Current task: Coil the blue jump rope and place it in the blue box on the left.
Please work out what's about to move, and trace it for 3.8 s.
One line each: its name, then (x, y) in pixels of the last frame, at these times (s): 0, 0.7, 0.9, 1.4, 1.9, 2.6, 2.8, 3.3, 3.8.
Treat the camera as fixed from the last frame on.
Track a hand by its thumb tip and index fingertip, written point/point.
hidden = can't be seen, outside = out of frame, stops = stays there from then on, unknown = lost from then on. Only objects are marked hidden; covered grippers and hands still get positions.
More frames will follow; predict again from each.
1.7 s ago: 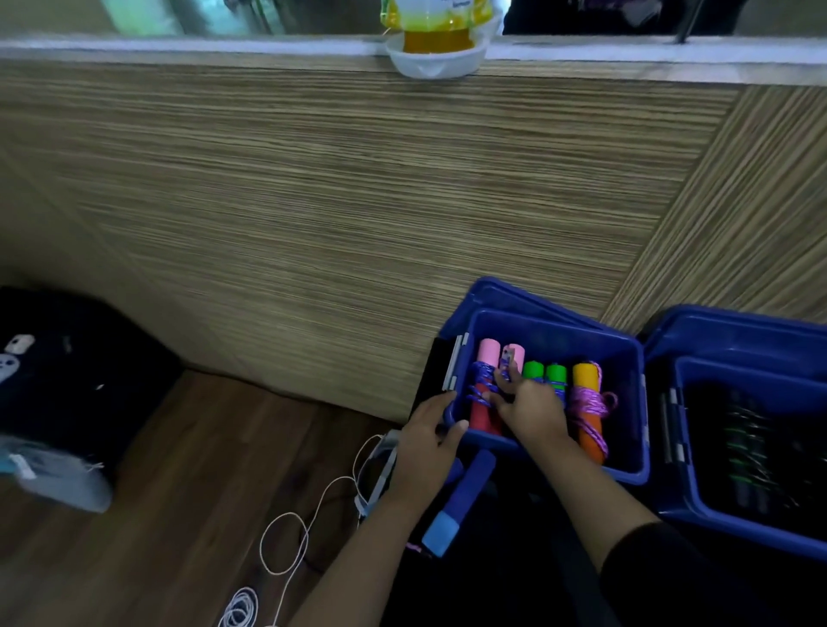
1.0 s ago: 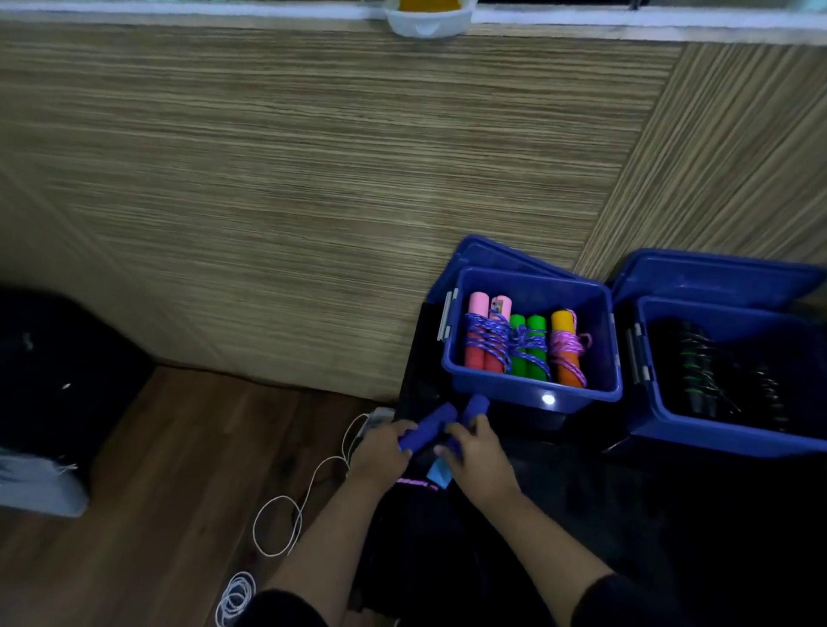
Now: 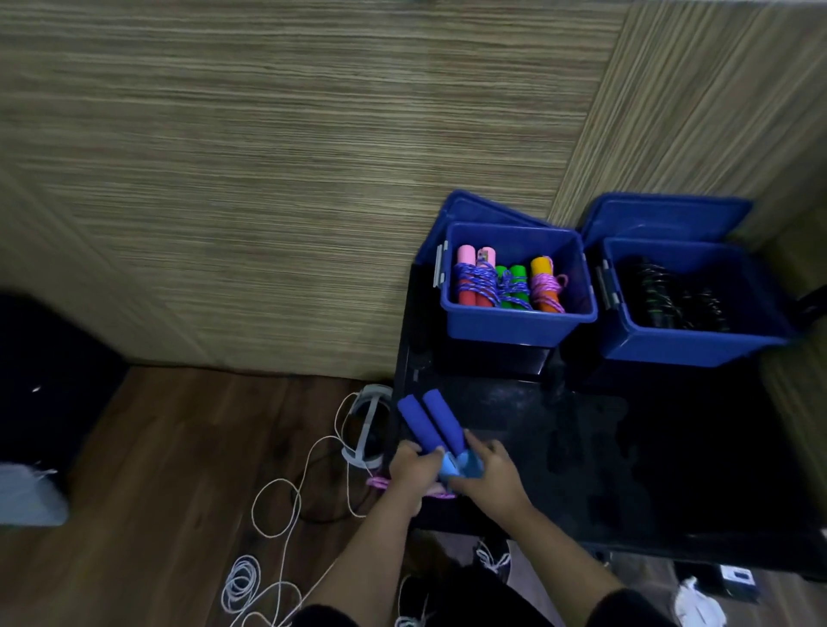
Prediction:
blue-handled jump rope with pink cord: (439, 437) (433, 439) (433, 436) (415, 449) (378, 437) (357, 425) (366, 412) (249, 403) (199, 460)
left hand: (442, 451)/(428, 452) (436, 462)/(447, 412) (439, 457)/(429, 401) (426, 471)/(412, 422) (392, 476)/(384, 417) (384, 483)/(373, 406) (385, 467)/(381, 400) (284, 400)/(239, 374) (251, 475)/(214, 419)
right hand: (444, 477)/(466, 430) (453, 477)/(461, 416) (460, 459)/(482, 430) (447, 443)/(444, 439) (409, 414)/(405, 409) (391, 372)/(383, 373) (401, 360)/(394, 363) (307, 462)/(308, 468) (322, 523)/(361, 521)

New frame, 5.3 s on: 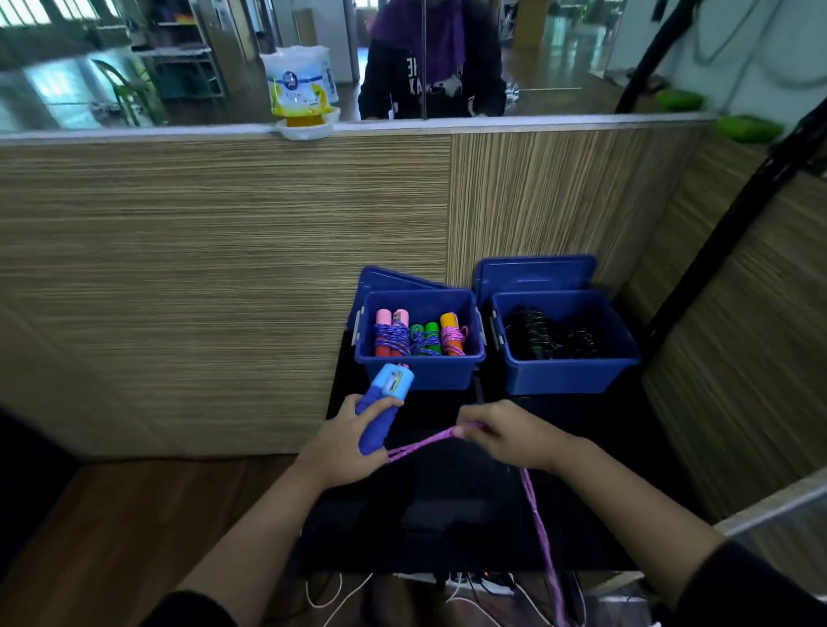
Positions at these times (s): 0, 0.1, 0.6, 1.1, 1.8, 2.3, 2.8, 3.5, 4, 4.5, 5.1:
blue-handled jump rope with pink cord: (384, 406) (394, 414) (395, 415) (390, 409) (383, 389) (379, 389) (368, 367) (275, 368) (345, 403) (403, 423) (313, 354)
left hand: (388, 453)/(402, 398) (394, 463)/(412, 409) (395, 465)/(402, 401) (397, 451)/(385, 389) (391, 426)/(370, 362) (391, 437)/(383, 376) (382, 410)/(380, 363) (299, 398)/(295, 353) (357, 438)/(364, 391) (395, 462)/(412, 399) (329, 381)/(302, 342)
right hand: (456, 429)/(468, 438) (443, 412)/(452, 420) (406, 403)/(410, 360) (403, 383)/(408, 371) (386, 367)/(393, 368) (391, 364)/(387, 360) (404, 339)/(380, 351) (389, 426)/(397, 440) (409, 361)/(408, 369) (402, 365)/(398, 369) (365, 424)/(360, 439)

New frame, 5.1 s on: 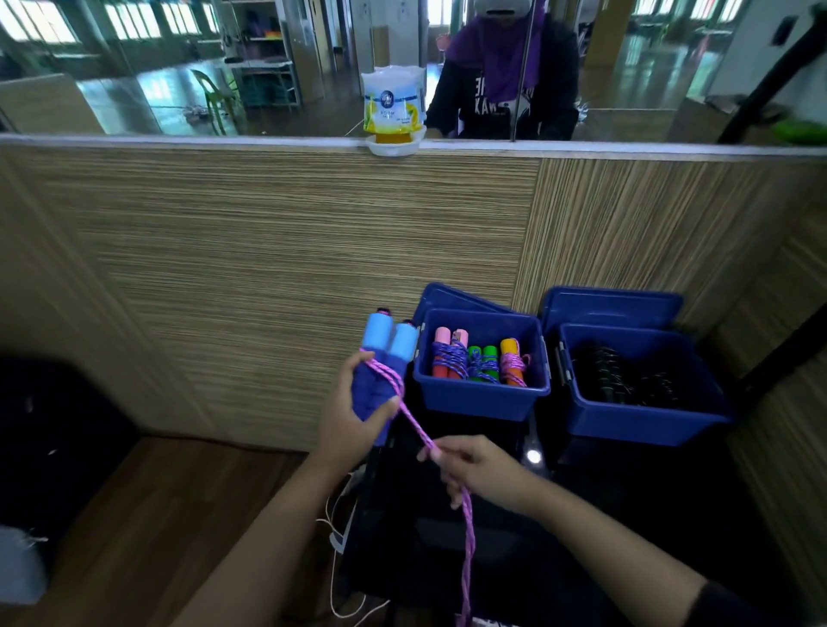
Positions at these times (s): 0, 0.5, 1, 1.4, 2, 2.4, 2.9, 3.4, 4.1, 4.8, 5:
blue-handled jump rope with pink cord: (384, 372) (440, 465) (446, 479) (382, 384) (442, 492) (438, 462) (389, 443) (445, 467) (412, 472) (439, 499) (439, 492)
left hand: (399, 403)/(375, 358) (426, 502)/(436, 428) (436, 513)/(458, 433) (403, 420)/(370, 361) (436, 535)/(445, 464) (444, 498)/(444, 421) (395, 477)/(388, 417) (448, 499)/(447, 421) (405, 523)/(412, 447) (462, 519)/(447, 458) (457, 506)/(442, 446)
right hand: (429, 452)/(423, 466) (448, 426)/(445, 423) (458, 430)/(451, 430) (439, 455)/(434, 481) (449, 444)/(447, 447) (468, 433)/(458, 435) (436, 462)/(441, 470) (468, 428)/(460, 436) (451, 457)/(443, 453) (450, 446)/(443, 453) (455, 441)/(443, 442)

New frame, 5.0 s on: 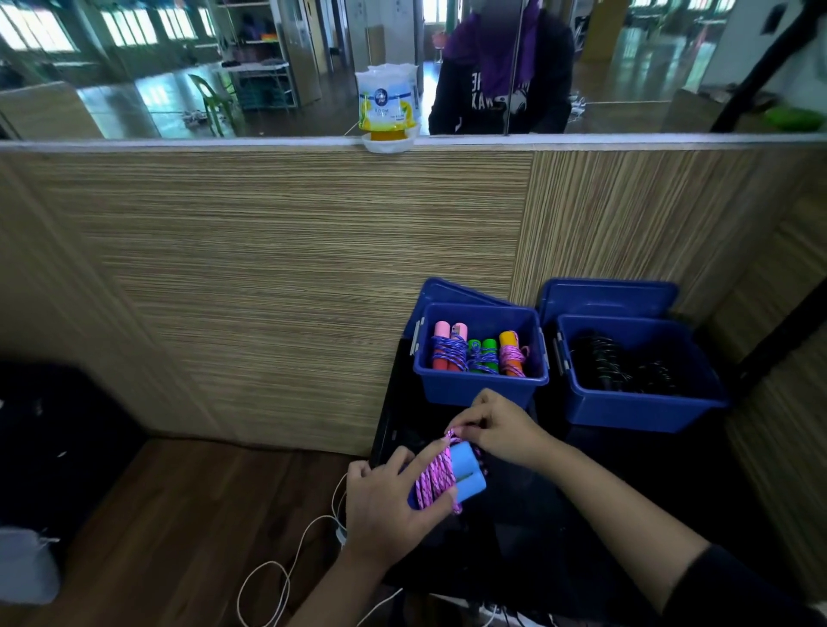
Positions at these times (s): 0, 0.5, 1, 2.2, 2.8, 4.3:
blue-handled jump rope with pink cord: (439, 478) (426, 470) (436, 486) (433, 468) (423, 457) (499, 333)
left hand: (457, 490)/(441, 433) (430, 467)/(418, 425) (449, 499)/(450, 456) (432, 448)/(426, 425) (425, 421)/(421, 414) (488, 318)/(474, 316)
right hand: (455, 429)/(442, 430) (464, 441)/(450, 435) (489, 469)/(474, 461) (460, 416)/(456, 421) (441, 412)/(433, 416) (489, 345)/(509, 319)

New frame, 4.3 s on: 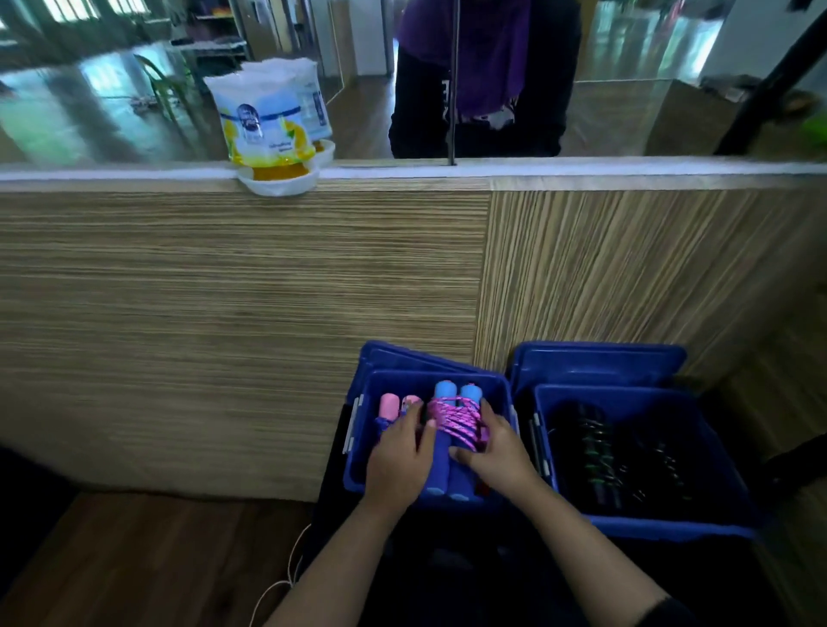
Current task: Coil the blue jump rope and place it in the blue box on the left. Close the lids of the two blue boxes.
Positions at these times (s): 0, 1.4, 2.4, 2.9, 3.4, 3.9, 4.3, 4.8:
blue-handled jump rope with pink cord: (454, 437) (436, 443) hidden hidden hidden hidden hidden hidden
blue box lid with black handle: (416, 370) (408, 370) (430, 412) (421, 447) (427, 452) (429, 452) (420, 441) (420, 441)
left hand: (437, 420)/(423, 402) (382, 452)/(363, 409) (331, 436)/(346, 438) (340, 444)/(341, 436) (335, 440)/(338, 428) (363, 452)/(357, 442) (345, 477)/(325, 461) (407, 505)/(421, 459)
right hand: (441, 452)/(470, 400) (424, 362)/(427, 355) (398, 455)/(401, 445) (376, 514)/(399, 434) (390, 516)/(412, 442) (389, 517)/(411, 443) (396, 511)/(415, 449) (443, 501)/(486, 485)

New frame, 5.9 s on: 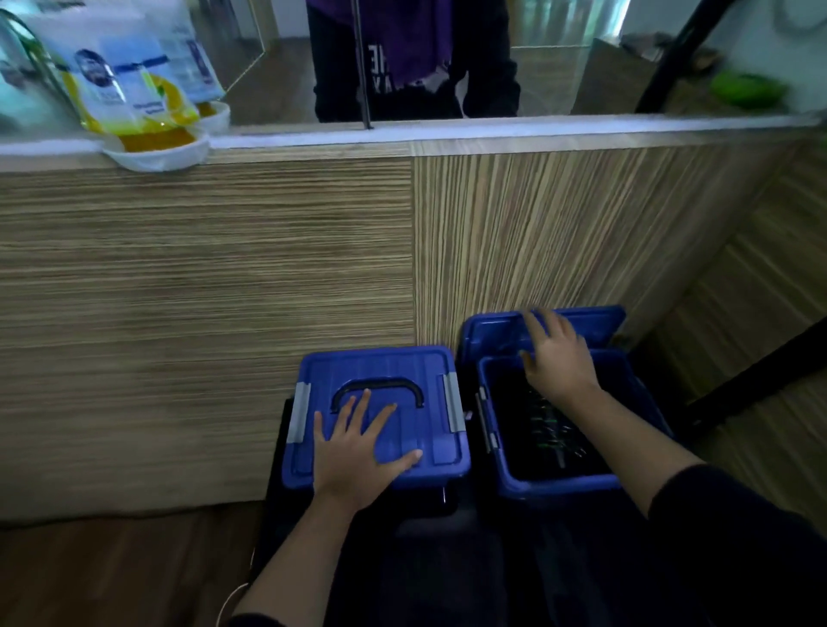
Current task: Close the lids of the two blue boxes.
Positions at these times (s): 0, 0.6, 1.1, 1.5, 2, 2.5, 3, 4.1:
blue box lid with black handle: (540, 334) (559, 335) (606, 392) (589, 435) (603, 432) (605, 432) (594, 433) (594, 433)
left hand: (419, 451)/(393, 408) (490, 452)/(427, 401) (473, 431)/(448, 401) (477, 424)/(475, 410) (503, 417)/(487, 411) (507, 424)/(495, 423) (491, 416)/(501, 415) (592, 484)/(548, 416)
right hand: (523, 348)/(529, 310) (581, 314)/(577, 311) (614, 420)/(599, 402) (569, 521)/(557, 472) (564, 505)/(555, 427) (577, 508)/(555, 434) (557, 505)/(547, 435) (619, 439)/(653, 440)

